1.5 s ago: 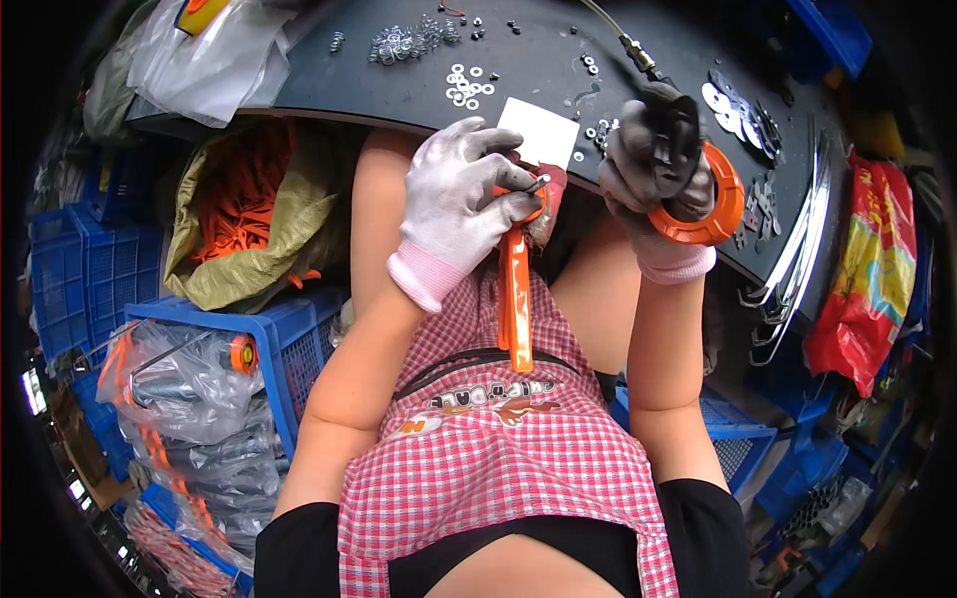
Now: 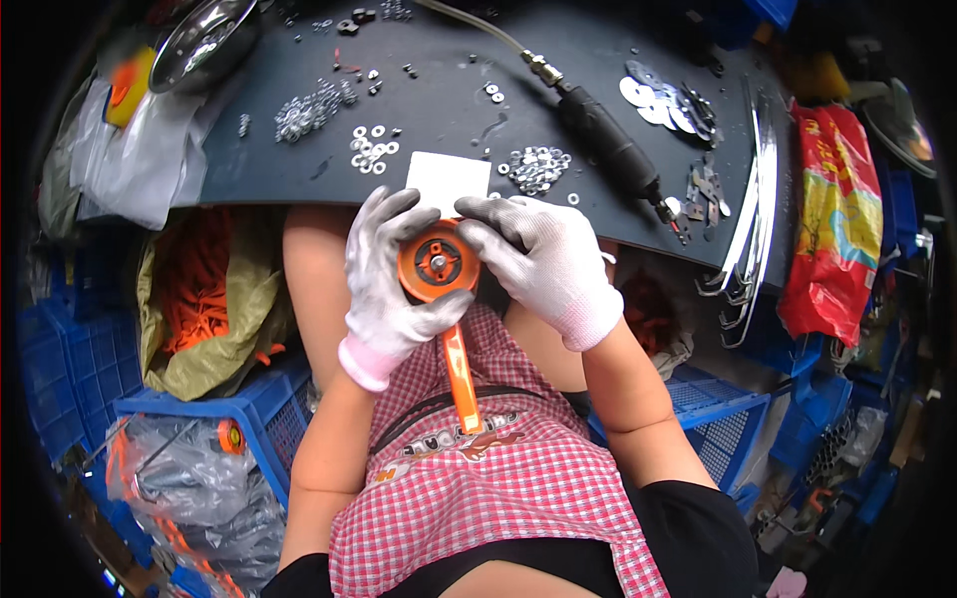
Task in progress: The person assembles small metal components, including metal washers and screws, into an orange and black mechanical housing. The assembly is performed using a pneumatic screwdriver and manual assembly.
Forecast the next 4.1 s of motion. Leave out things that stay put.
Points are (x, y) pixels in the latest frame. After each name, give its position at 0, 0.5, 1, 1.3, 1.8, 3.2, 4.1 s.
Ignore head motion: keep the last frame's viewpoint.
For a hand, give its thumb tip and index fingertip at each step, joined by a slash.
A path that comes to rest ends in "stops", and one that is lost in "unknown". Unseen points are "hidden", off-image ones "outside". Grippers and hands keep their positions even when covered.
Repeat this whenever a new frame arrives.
round orange and black housing: (438, 262) (426, 275) (451, 290) (459, 267) (452, 270) (440, 288) (440, 288)
silver metal disc with holes: hidden hidden (461, 291) (457, 268) (450, 272) (439, 288) (439, 288)
left hand: (466, 290)/(432, 215) (474, 299)/(421, 226) (488, 298)/(443, 221) (481, 304)/(434, 219) (474, 306)/(432, 217) outside outside
right hand: (481, 224)/(484, 208) (652, 77)/(655, 70) (494, 286)/(454, 262) (486, 264)/(459, 216) (613, 175)/(642, 132) (594, 164)/(622, 119) (603, 171)/(631, 129)

